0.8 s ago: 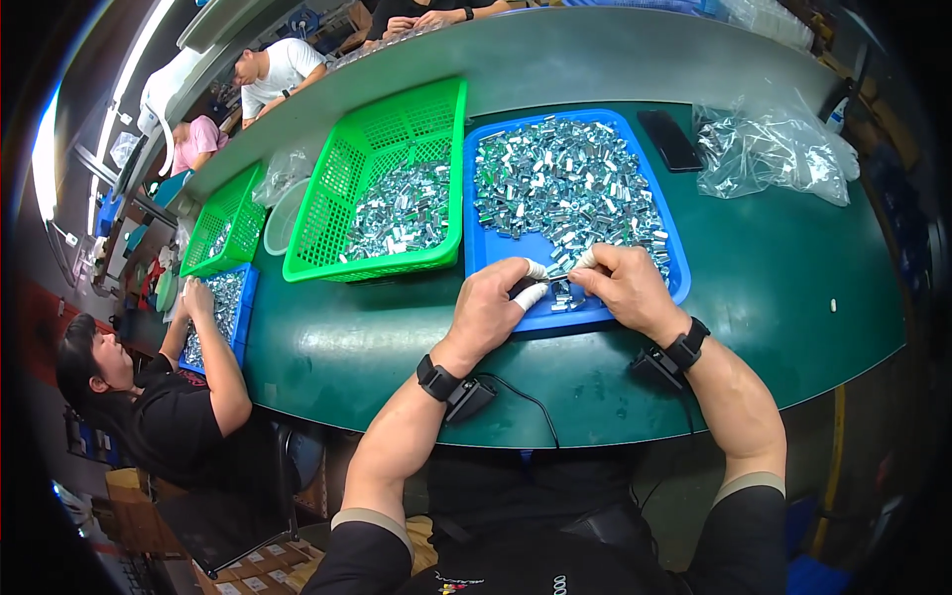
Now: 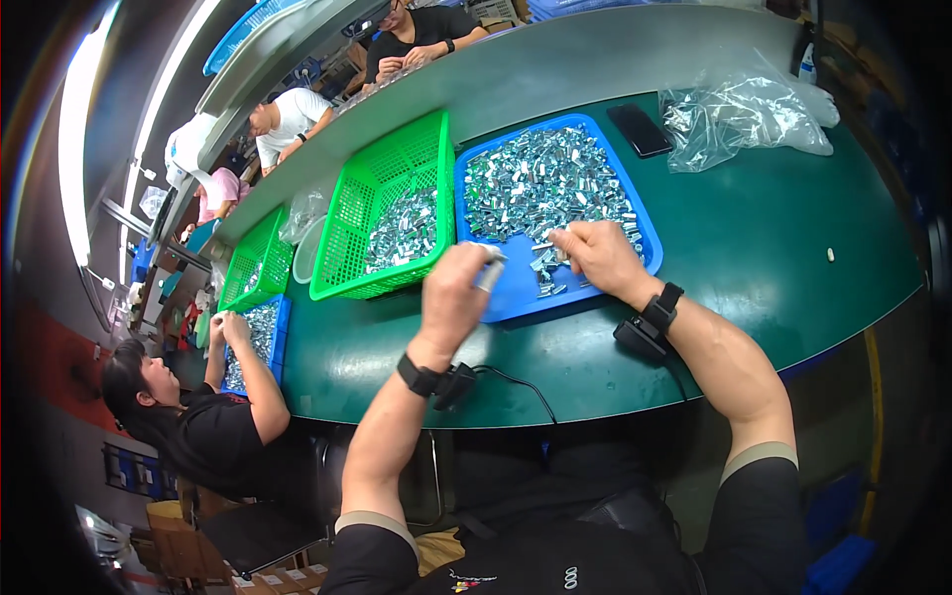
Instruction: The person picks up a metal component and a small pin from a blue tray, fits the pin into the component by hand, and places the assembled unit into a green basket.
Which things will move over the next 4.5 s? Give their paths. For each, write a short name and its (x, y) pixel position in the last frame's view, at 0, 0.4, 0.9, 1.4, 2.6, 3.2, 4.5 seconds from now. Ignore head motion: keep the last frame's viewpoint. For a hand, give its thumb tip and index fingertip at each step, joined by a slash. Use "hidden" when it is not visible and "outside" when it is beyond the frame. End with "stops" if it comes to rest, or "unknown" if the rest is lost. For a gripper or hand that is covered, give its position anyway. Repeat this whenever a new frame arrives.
small silver metal component: hidden hidden (500, 249) (534, 263) hidden hidden hidden
left hand: (494, 267)/(490, 257) (488, 254)/(493, 233) (492, 261)/(493, 247) (529, 278)/(524, 266) (518, 274)/(517, 262) (533, 282)/(526, 269) (498, 248)/(498, 234)
right hand: (550, 235)/(567, 260) (554, 223)/(566, 253) (551, 230)/(566, 256) (545, 258)/(565, 267) (548, 245)/(568, 265) (553, 264)/(563, 266) (548, 231)/(562, 259)

